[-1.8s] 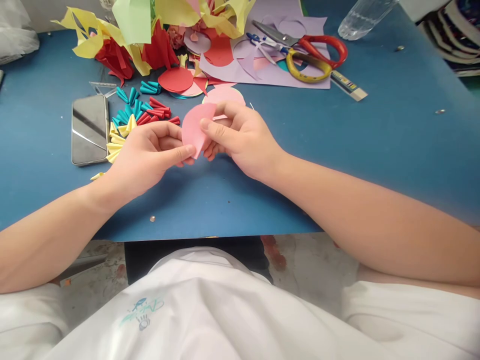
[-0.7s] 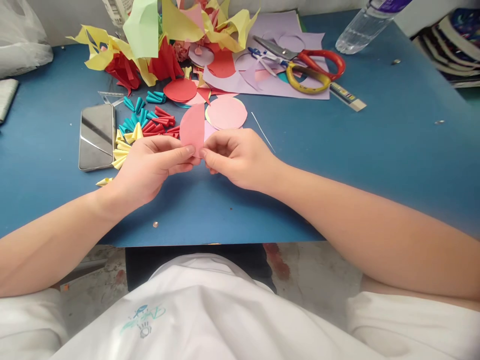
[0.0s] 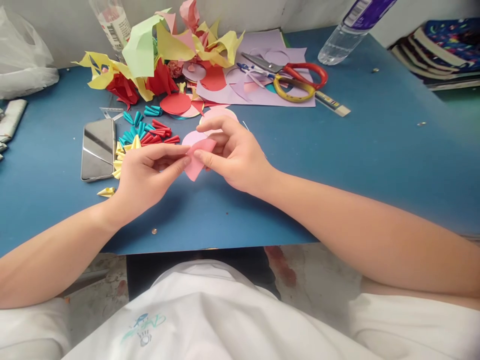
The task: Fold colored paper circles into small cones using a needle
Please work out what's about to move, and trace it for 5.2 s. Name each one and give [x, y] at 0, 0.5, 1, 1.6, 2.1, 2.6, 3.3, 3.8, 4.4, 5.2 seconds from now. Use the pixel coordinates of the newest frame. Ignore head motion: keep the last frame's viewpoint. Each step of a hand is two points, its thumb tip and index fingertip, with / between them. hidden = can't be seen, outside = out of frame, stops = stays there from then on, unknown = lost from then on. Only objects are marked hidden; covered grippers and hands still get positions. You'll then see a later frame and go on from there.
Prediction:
pink folded paper circle: [198, 158] [197, 160] [193, 167] [194, 157] [194, 153] [193, 150] [193, 149] [194, 150] [192, 152] [186, 157]
left hand: [195, 158]/[192, 154] [193, 160]/[190, 154] [190, 160]/[193, 159] [198, 167]/[185, 155] [203, 177]/[191, 152] [199, 174]/[191, 152] [200, 175]/[190, 145] [202, 178]/[190, 147] [198, 174]/[186, 151] [197, 168]/[179, 179]
right hand: [181, 165]/[196, 137] [180, 160]/[190, 149] [179, 164]/[195, 160] [181, 170]/[191, 142] [186, 173]/[190, 141] [186, 172]/[187, 133] [187, 176]/[184, 128] [188, 176]/[182, 129] [187, 160]/[196, 119] [195, 141]/[202, 128]

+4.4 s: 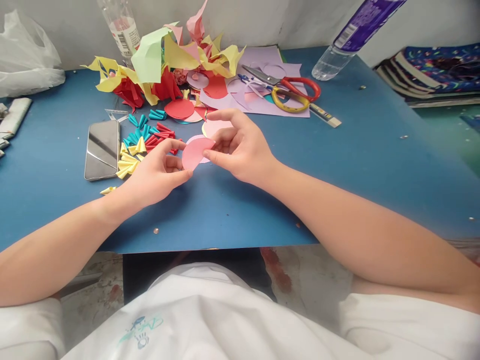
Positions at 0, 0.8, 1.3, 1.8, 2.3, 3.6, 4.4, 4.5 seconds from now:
pink folded paper circle: [196, 154] [190, 159] [196, 153] [196, 157] [198, 156] [199, 171] stops
left hand: [202, 175]/[189, 153] [200, 170]/[182, 179] [198, 158]/[190, 148] [196, 156]/[196, 151] [198, 158]/[193, 152] [201, 166]/[200, 168] [206, 169]/[196, 171] [206, 170]/[196, 171]
right hand: [192, 161]/[201, 123] [200, 143]/[207, 131] [200, 164]/[189, 146] [193, 161]/[190, 152] [196, 152]/[196, 150] [191, 171]/[199, 172] stops

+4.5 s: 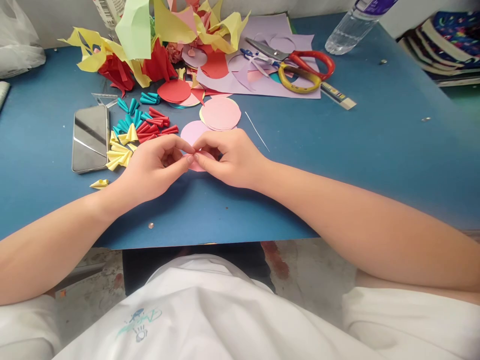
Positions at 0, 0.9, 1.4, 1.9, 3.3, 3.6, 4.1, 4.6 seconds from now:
left hand: [202, 160]/[191, 161] [195, 171]/[197, 174] [197, 165]/[190, 162] [196, 164]/[195, 158] [194, 179]/[192, 175] [197, 166]/[193, 161] [200, 163]/[192, 160] [200, 163]/[192, 161]
right hand: [188, 163]/[197, 163] [199, 168]/[209, 167] [197, 157]/[201, 165] [191, 160]/[194, 168] [196, 167]/[205, 174] [195, 160]/[194, 169] stops

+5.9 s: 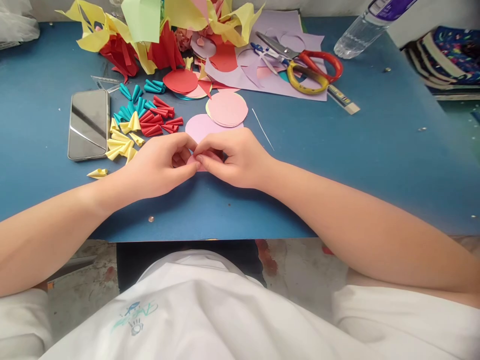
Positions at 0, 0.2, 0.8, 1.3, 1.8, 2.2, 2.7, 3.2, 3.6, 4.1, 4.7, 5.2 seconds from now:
pink folded paper circle: [198, 162] [198, 162] [198, 162] [199, 158] [200, 147] [197, 148] [194, 149] [196, 151] [197, 149] [197, 136] [194, 137] [197, 132]
left hand: [200, 164]/[197, 164] [198, 164]/[197, 164] [200, 165]/[197, 163] [207, 162]/[197, 157] [198, 146]/[191, 144] [201, 157]/[192, 142] [204, 159]/[191, 149] [214, 158]/[194, 154] [207, 158]/[194, 158] [201, 141]/[181, 125] [203, 134]/[182, 133] [201, 137]/[181, 123]
right hand: [200, 160]/[199, 166] [199, 162]/[200, 167] [198, 163]/[199, 167] [199, 157]/[196, 163] [193, 151]/[190, 141] [192, 153]/[195, 146] [196, 148]/[197, 150] [200, 145]/[200, 154] [196, 140]/[202, 147] [188, 144]/[213, 132] [191, 145]/[207, 133] [193, 137]/[211, 123]

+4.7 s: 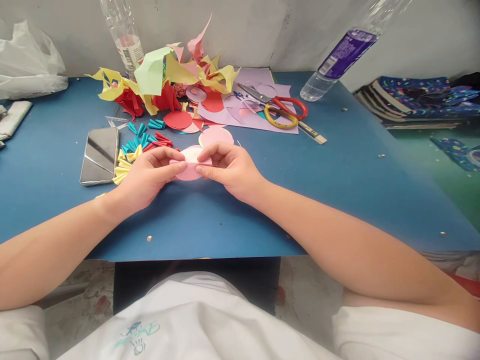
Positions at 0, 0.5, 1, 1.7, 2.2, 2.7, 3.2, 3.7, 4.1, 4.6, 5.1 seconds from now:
pink folded paper circle: [189, 167] [191, 163] [190, 158] [185, 168] [190, 162] [188, 171] [189, 176] [187, 180] [177, 199] [173, 198] [172, 202]
left hand: [196, 165]/[180, 162] [194, 168]/[179, 155] [185, 156]/[180, 149] [198, 170]/[183, 145] [195, 158]/[186, 151] [205, 167]/[188, 171] [195, 173]/[195, 171] [198, 173]/[192, 160] [205, 175]/[186, 169] [188, 158]/[175, 169] [186, 162]/[174, 173]
right hand: [186, 174]/[200, 163] [187, 169]/[203, 155] [188, 162]/[202, 155] [178, 188]/[189, 164] unknown

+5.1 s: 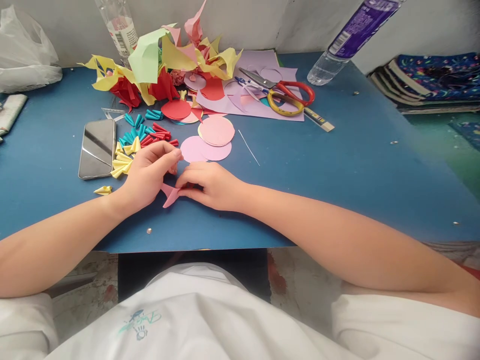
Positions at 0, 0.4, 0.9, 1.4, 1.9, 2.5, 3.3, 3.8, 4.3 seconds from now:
pink folded paper circle: [170, 195] [184, 163] [182, 172] [182, 173] [180, 165] [177, 159] [178, 160] [182, 161] [182, 158]
left hand: [184, 154]/[171, 166] [190, 154]/[183, 154] [193, 163]/[184, 171] [198, 165]/[187, 173] [203, 169]/[186, 172] [198, 163]/[184, 169] [193, 157]/[180, 160] [191, 150]/[180, 161] unknown
right hand: [177, 193]/[181, 197] [179, 166]/[193, 167] [182, 170]/[191, 173] [190, 168]/[193, 177] [186, 170]/[189, 171] [182, 174]/[193, 179] [184, 177]/[201, 180] [181, 176]/[196, 183] [181, 174]/[198, 182]

